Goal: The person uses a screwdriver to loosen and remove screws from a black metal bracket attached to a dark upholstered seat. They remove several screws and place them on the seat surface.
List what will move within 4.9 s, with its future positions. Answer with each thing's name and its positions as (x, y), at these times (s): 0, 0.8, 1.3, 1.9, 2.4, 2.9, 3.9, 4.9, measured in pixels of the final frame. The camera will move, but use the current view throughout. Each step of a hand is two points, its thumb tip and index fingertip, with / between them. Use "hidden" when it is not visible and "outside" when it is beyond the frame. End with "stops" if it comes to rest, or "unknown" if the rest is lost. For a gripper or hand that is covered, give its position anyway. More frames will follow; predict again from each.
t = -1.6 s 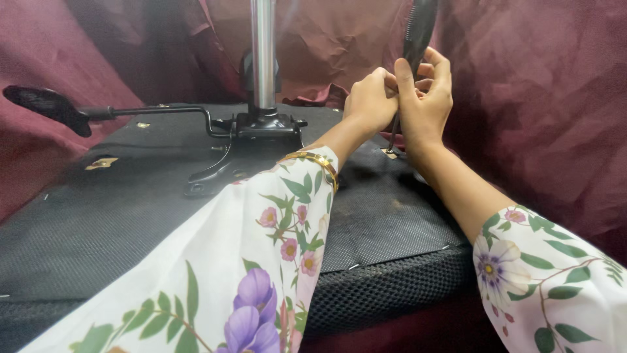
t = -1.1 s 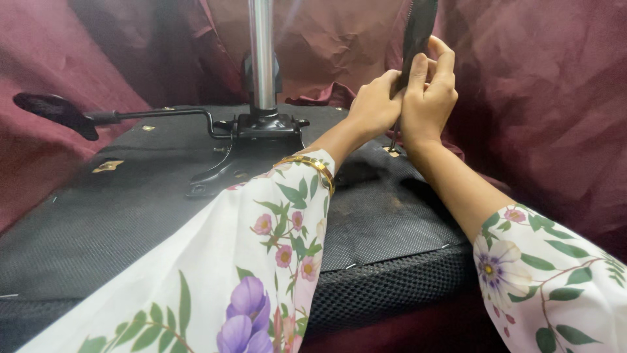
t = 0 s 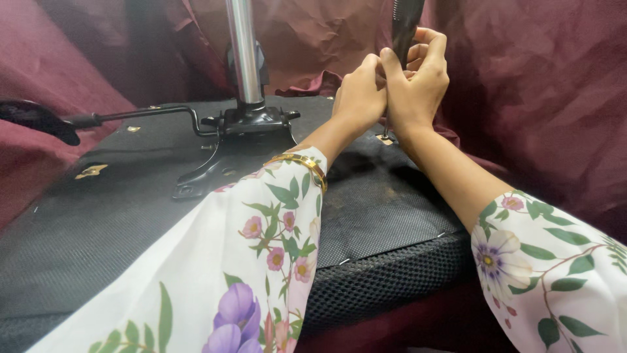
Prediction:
left hand: (392, 80)/(384, 71) (391, 83)/(389, 78) (399, 70)/(399, 59) (390, 85)/(390, 71) (390, 82)/(379, 69) (403, 78)/(395, 65) (399, 78)/(388, 70) (406, 72)/(385, 65)
right hand: (386, 51)/(413, 37) (383, 49)/(413, 44) (398, 46)/(406, 44) (379, 50)/(398, 54) (382, 50)/(406, 52) (400, 45)/(413, 47) (390, 45)/(416, 46) (391, 55)/(398, 51)

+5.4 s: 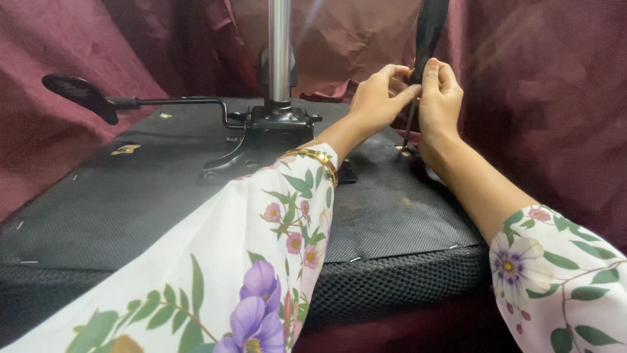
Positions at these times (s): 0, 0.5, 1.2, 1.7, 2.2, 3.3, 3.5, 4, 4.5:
left hand: (418, 90)/(407, 75) (414, 88)/(400, 76) (414, 93)/(410, 81) (409, 74)/(410, 66) (419, 101)/(415, 73) (419, 84)/(418, 68) (420, 83)/(410, 75) (426, 89)/(414, 65) (423, 88)/(402, 77)
right hand: (431, 61)/(416, 68) (404, 61)/(418, 58) (412, 62)/(424, 60) (425, 60)/(430, 52) (414, 61)/(435, 54) (431, 61)/(441, 53) (422, 60)/(432, 51) (426, 55)/(447, 36) (406, 62)/(435, 51)

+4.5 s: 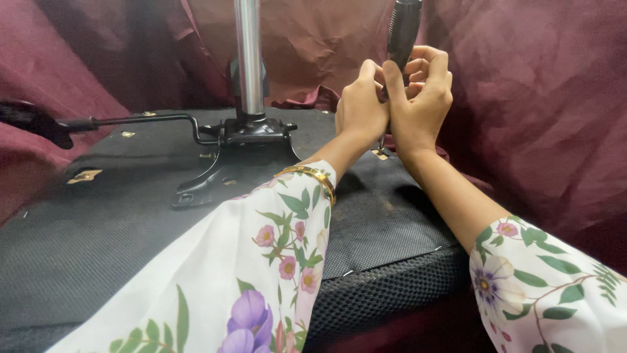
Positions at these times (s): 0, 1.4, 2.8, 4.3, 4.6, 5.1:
left hand: (403, 89)/(381, 79) (394, 94)/(375, 82) (397, 89)/(390, 69) (395, 84)/(387, 64) (397, 87)/(387, 74) (397, 89)/(394, 70)
right hand: (386, 64)/(413, 53) (380, 65)/(398, 64) (405, 58)/(413, 55) (404, 66)/(413, 55) (398, 64)/(406, 58) (400, 62)/(413, 49)

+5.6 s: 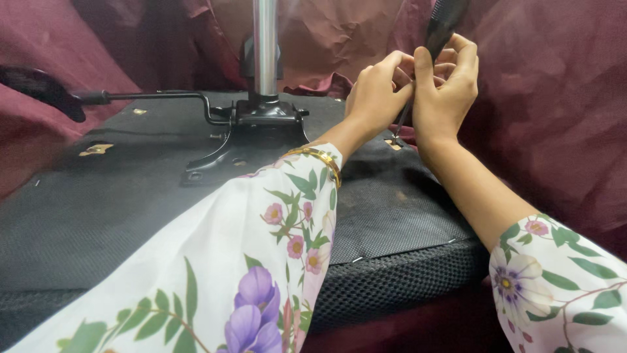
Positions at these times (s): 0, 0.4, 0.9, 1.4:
black-handled screwdriver: (436, 39) (417, 35) (436, 33) (448, 38)
right hand: (416, 50)/(442, 40) (425, 47)/(428, 38) (425, 43)/(444, 30) (426, 45)/(461, 29)

